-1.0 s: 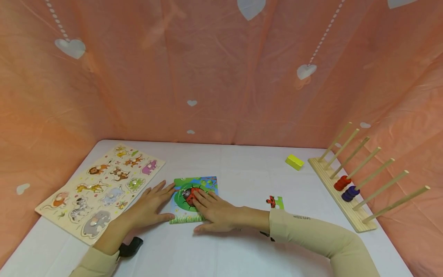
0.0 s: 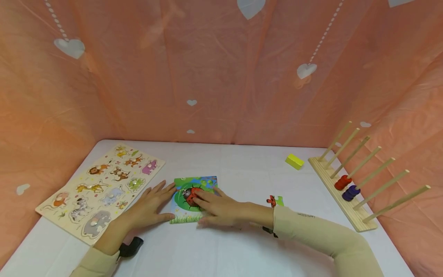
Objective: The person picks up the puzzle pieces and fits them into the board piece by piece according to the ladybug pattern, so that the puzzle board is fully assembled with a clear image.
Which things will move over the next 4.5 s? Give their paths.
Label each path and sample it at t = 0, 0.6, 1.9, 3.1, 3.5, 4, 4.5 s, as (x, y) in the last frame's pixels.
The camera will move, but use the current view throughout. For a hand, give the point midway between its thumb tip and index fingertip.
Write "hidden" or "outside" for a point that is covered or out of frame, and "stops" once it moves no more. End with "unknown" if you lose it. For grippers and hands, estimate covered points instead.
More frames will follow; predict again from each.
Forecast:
red and green ladybug puzzle piece: (276, 201) (276, 201) (270, 199) (211, 191) (207, 194) stops
right hand: (193, 209) (264, 197) (267, 198) (203, 195) stops

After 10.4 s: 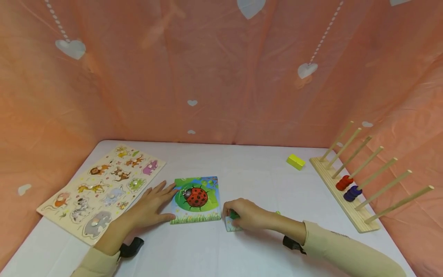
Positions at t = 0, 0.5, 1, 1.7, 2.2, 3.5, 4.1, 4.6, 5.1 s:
dark green and pale blue corner puzzle piece: (233, 221) (204, 203) (185, 203) (185, 206) (181, 211) stops
right hand: (226, 222) (196, 203) (182, 204) (183, 205) (180, 212) (178, 207) (182, 212) (179, 227) (208, 212)

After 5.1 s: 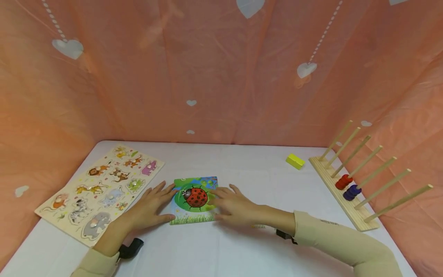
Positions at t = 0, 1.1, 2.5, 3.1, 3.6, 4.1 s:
green puzzle piece with ladybug legs: hidden (256, 220) (206, 208) (196, 208) (194, 209) (193, 213)
left hand: (174, 204) (176, 216) stops
right hand: (208, 212) (254, 221) (204, 208) (190, 212) (188, 211) (189, 220)

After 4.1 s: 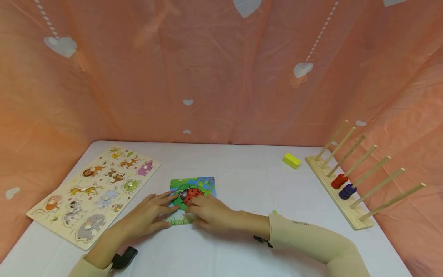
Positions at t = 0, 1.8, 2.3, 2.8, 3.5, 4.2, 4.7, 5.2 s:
light green corner puzzle piece: hidden (277, 220) (277, 220) (255, 216) (208, 206) (207, 209) stops
right hand: (186, 221) (269, 219) (271, 223) (251, 216) (204, 205) (203, 208) (201, 211) (200, 212)

